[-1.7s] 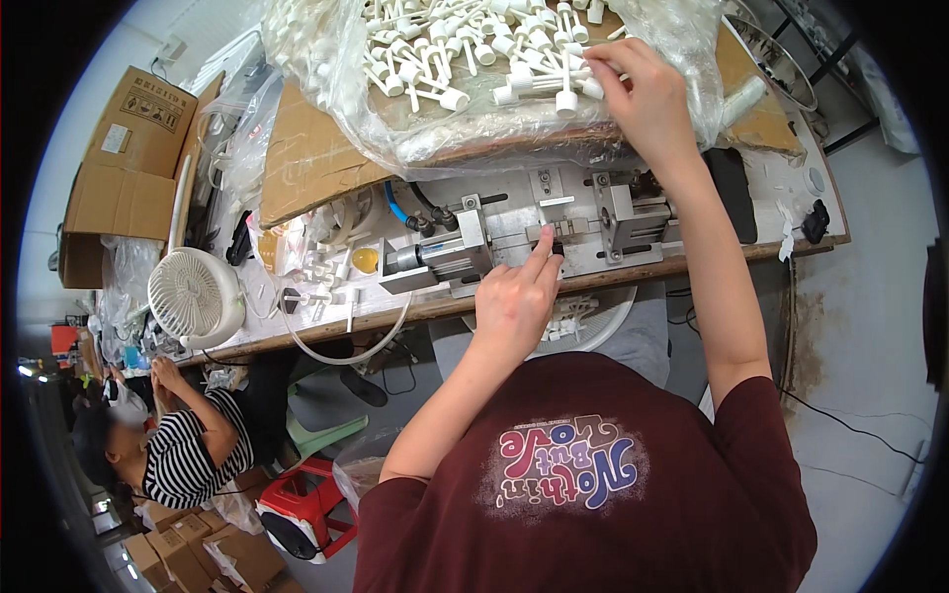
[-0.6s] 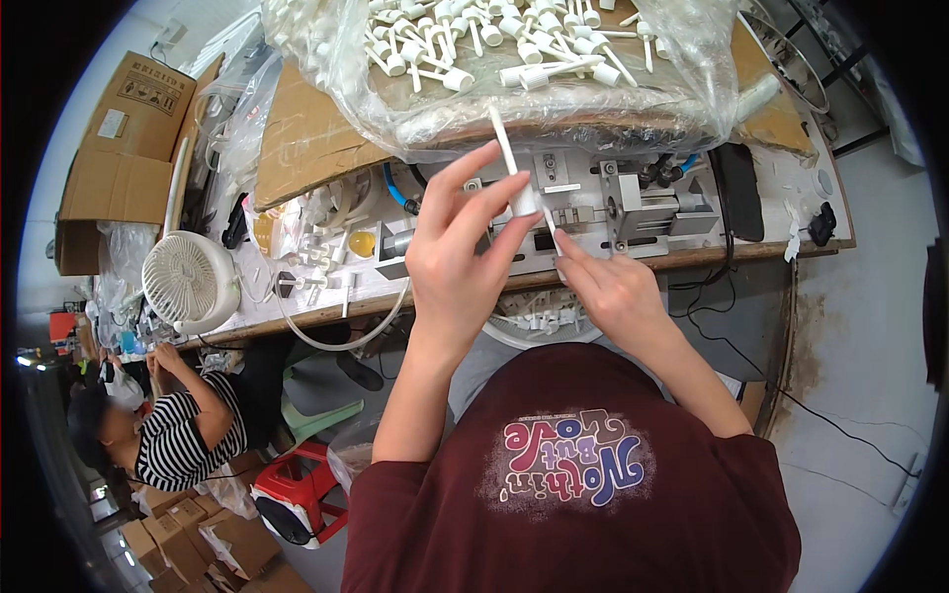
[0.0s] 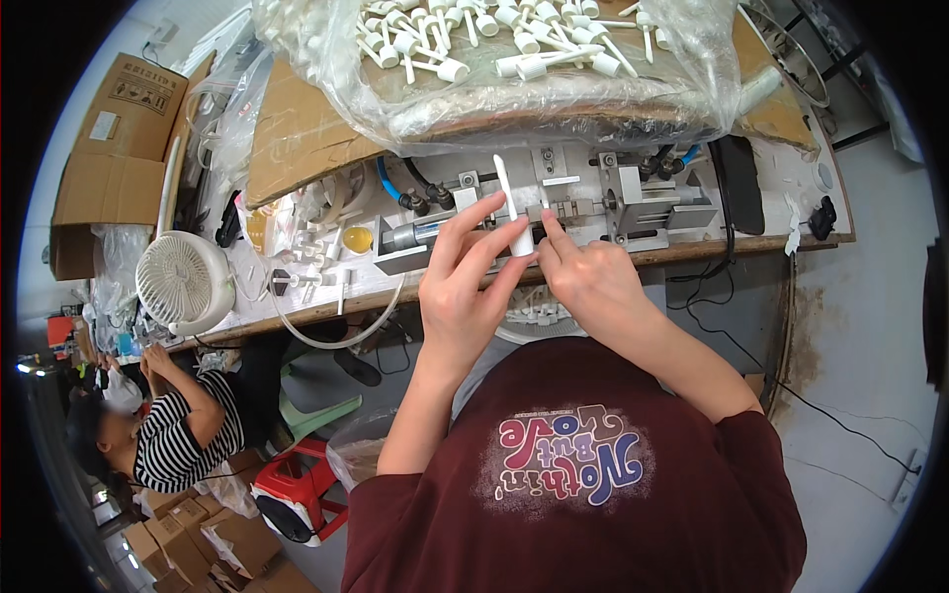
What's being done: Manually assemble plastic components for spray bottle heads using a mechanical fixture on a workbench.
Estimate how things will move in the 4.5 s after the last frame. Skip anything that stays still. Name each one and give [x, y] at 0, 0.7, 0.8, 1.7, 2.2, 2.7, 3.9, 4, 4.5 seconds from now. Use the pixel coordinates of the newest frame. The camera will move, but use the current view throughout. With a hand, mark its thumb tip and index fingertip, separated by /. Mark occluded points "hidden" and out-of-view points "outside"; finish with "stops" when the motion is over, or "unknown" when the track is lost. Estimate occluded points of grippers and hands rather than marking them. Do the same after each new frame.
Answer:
white plastic stem cap: [513, 212] [546, 203] [549, 199] [560, 255] hidden hidden hidden hidden hidden
bunch of white plastic stem caps: [538, 64] [534, 57] [544, 53] [590, 103] [637, 199] [658, 237] [638, 245] stops
white plastic stem cap: hidden hidden hidden hidden [539, 247] [547, 210] stops
left hand: [520, 257]/[519, 221] [550, 269]/[553, 244] [551, 266]/[556, 242] [565, 288]/[557, 232] [551, 295]/[548, 254] [554, 267]/[558, 242] [555, 276]/[559, 251] [555, 273]/[558, 248] [554, 270]/[555, 243]
right hand: [564, 267]/[558, 248] [563, 53]/[547, 23] [565, 52]/[555, 27] [599, 111]/[588, 85] [622, 209]/[618, 181] [629, 230]/[638, 214] [617, 244]/[616, 236] [617, 245]/[616, 237] [638, 235]/[632, 232]

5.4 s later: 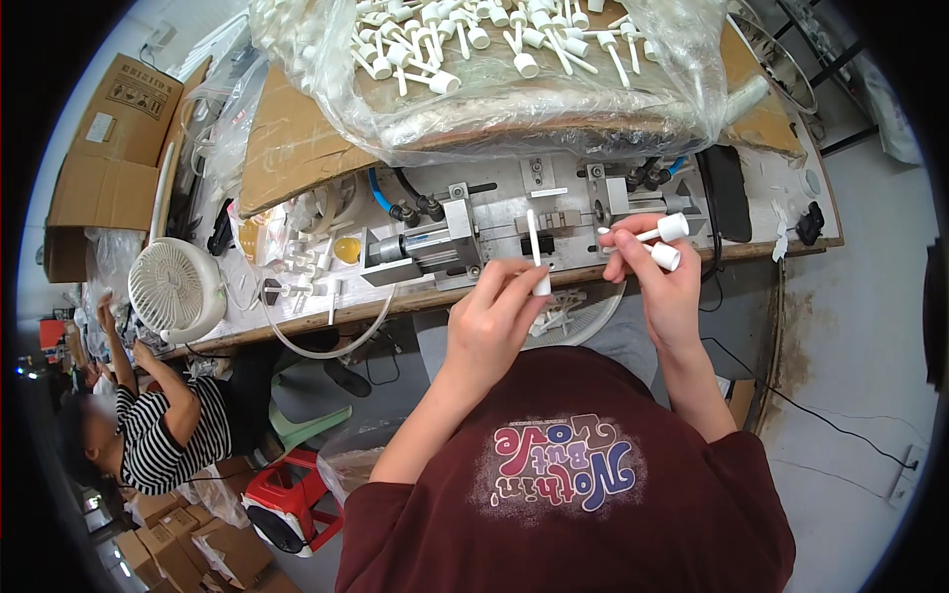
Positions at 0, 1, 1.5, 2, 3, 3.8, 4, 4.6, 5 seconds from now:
bunch of white plastic stem caps: [652, 240] [614, 281] [621, 258] [608, 243] [538, 227] [538, 263] hidden hidden hidden
white plastic stem cap: [537, 256] [535, 230] hidden hidden hidden hidden hidden hidden hidden
white plastic stem cap: hidden hidden [552, 266] [535, 222] hidden hidden hidden hidden hidden
white plastic stem cap: hidden hidden hidden hidden hidden [489, 76] [503, 166] [539, 221] [540, 216]
left hand: [546, 299]/[543, 270] [554, 293]/[550, 260] [554, 313]/[553, 285] [543, 277]/[546, 253] [546, 286]/[530, 252] [512, 118]/[501, 76] [518, 215]/[515, 174] [540, 280]/[543, 256] [544, 277]/[547, 257]
right hand: [624, 236]/[616, 226] [605, 282]/[600, 253] [587, 269]/[595, 237] [583, 281]/[599, 250] [559, 289]/[550, 266] [558, 189]/[564, 165] [530, 49]/[532, 38] [476, 28]/[484, 21] [526, 27]/[535, 26]

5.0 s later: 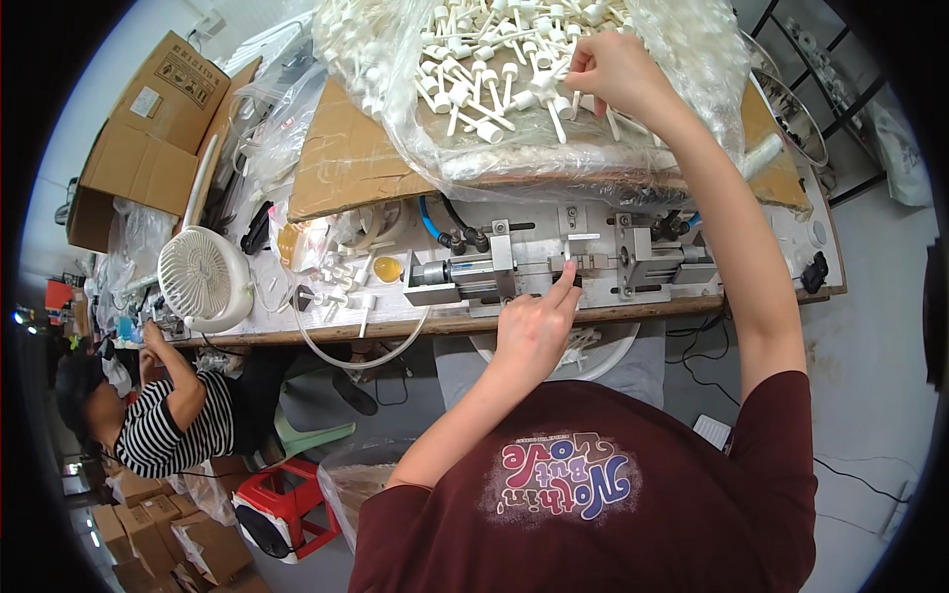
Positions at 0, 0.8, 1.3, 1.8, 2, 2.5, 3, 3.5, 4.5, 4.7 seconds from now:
small bunch of white plastic caps: hidden hidden hidden hidden hidden hidden [551, 50] [800, 177] [780, 261] hidden
left hand: [567, 313]/[571, 295] [603, 338]/[600, 317] [585, 360]/[587, 313] [571, 367]/[570, 330] [560, 376]/[560, 340] [547, 368]/[548, 342] [547, 372]/[546, 344] [544, 380]/[552, 355] [551, 375]/[559, 355] [552, 376]/[560, 355]
right hand: [571, 80]/[579, 80] [599, 34]/[597, 31] [555, 47]/[555, 47] [555, 50]/[549, 51] [546, 54]/[536, 49] [552, 21]/[538, 14] [552, 50]/[551, 47] [818, 167]/[810, 159] [774, 266]/[785, 253] [789, 256]/[805, 243]

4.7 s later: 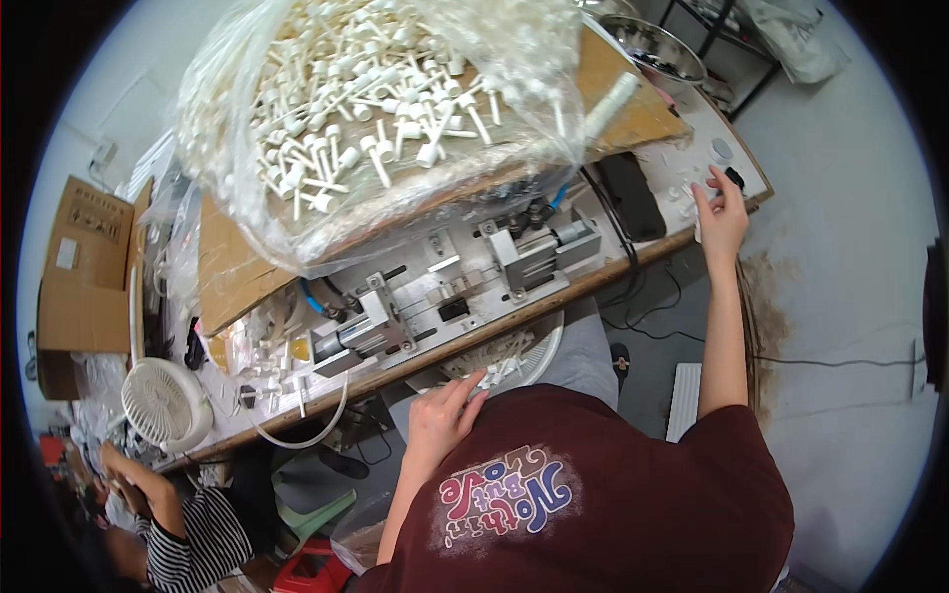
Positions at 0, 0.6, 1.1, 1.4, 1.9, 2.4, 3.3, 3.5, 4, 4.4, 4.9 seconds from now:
bunch of white plastic stem caps: hidden hidden [421, 132] [427, 122] [447, 100] [444, 96] [495, 52] [464, 189] [485, 328] [527, 300] [509, 303]
white plastic stem cap: hidden hidden hidden hidden hidden hidden hidden hidden [443, 322] [453, 287] [449, 286]
left hand: [484, 394]/[483, 374] [487, 394]/[484, 371] [502, 386]/[497, 363] [500, 386]/[495, 364] [501, 383]/[494, 363] [490, 370]/[483, 349] [473, 388]/[456, 363] [439, 354]/[411, 330] [463, 348]/[448, 323] [467, 334]/[465, 313] [473, 337]/[465, 311]
right hand: [692, 188]/[704, 168] [415, 145]/[433, 97] [419, 137]/[424, 118] [422, 135]/[438, 113] [444, 114]/[440, 89] [446, 103]/[437, 84] [480, 56]/[481, 44] [445, 197]/[426, 169] [499, 335]/[458, 311] [515, 308]/[514, 294] [509, 306]/[505, 300]

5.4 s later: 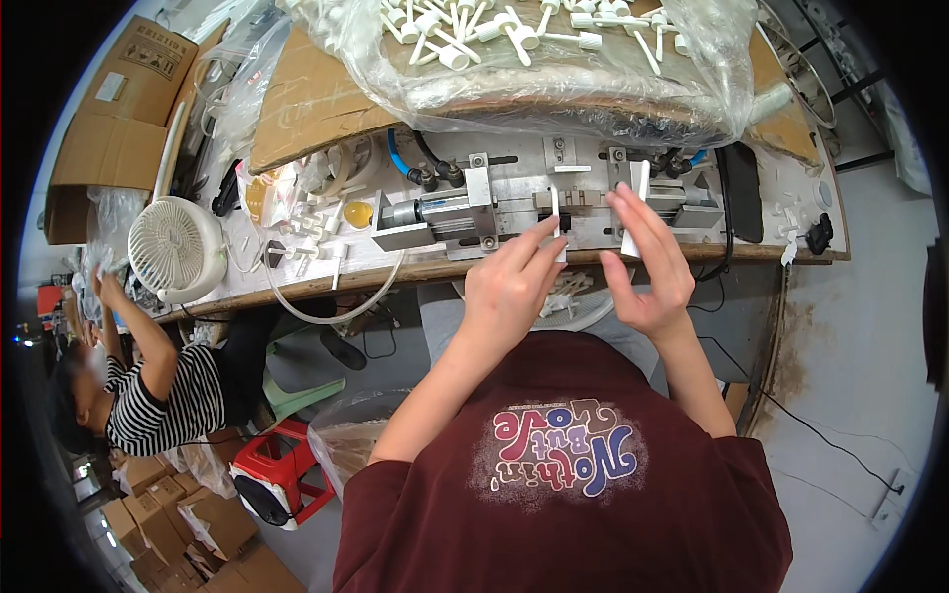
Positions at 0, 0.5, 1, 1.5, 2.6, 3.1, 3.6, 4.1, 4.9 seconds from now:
bunch of white plastic stem caps: [635, 215] [624, 218] [555, 214] [558, 214] hidden hidden hidden hidden hidden
white plastic stem cap: [558, 222] [554, 199] hidden hidden hidden hidden hidden hidden hidden
round white plastic basket: [566, 302] [566, 302] [566, 302] [531, 300] [530, 279] [539, 281] [535, 297] [539, 284] [541, 292]
left hand: [558, 264]/[560, 239] [561, 257]/[563, 232] [528, 263]/[535, 239] [504, 333]/[514, 314] [537, 329]/[535, 327] [543, 347]/[545, 337] [528, 327]/[504, 302] [433, 294]/[450, 291] [425, 298]/[446, 292]
right hand: [609, 246]/[618, 202] [608, 260]/[618, 230] [571, 262]/[565, 244] [567, 265]/[569, 238] [556, 317]/[552, 305] [569, 351]/[559, 330] [567, 345]/[559, 327] [566, 341]/[558, 323] [561, 359]/[553, 340]

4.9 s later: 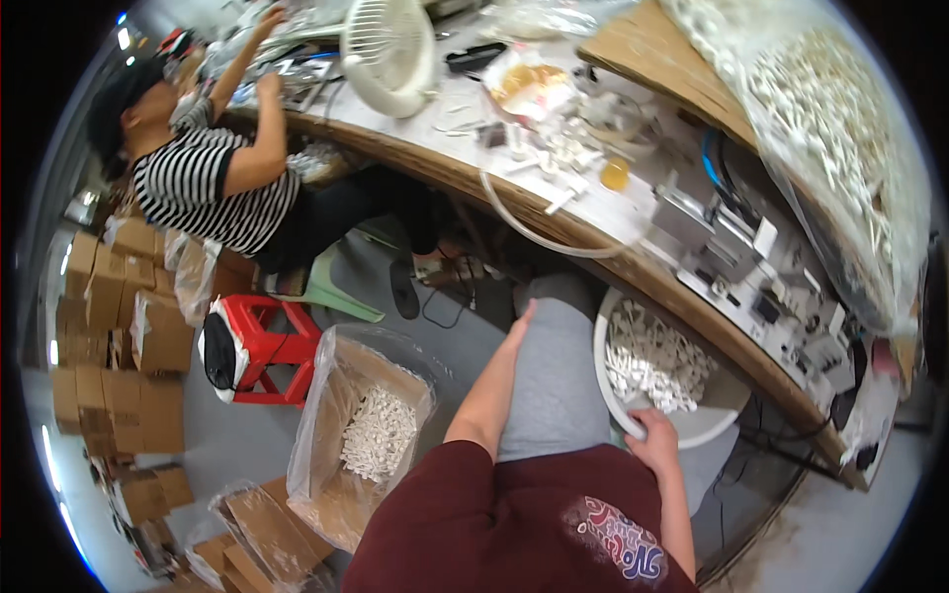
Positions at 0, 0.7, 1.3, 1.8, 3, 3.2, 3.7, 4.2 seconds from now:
round white plastic basket: [664, 368] [658, 377] [741, 390] stops
white plastic stem cap: hidden hidden hidden hidden [770, 363] [777, 326] [776, 294] [787, 296]
white plastic stem cap: hidden hidden hidden hidden [780, 375] [831, 382] [836, 359] [812, 346]
left hand: [538, 300]/[556, 309] [507, 321]/[516, 327] [568, 353]/[573, 338] [673, 433]/[699, 424] [756, 375]/[778, 344] [751, 367]/[778, 338] [749, 337]/[767, 322] [772, 335]/[780, 319]
right hand: [629, 437]/[634, 416] [620, 437]/[625, 415] [835, 327]/[848, 312] [757, 112]/[785, 100] [795, 362]/[799, 337] [817, 365]/[837, 338] [811, 386]/[826, 369] [789, 375]/[812, 357]

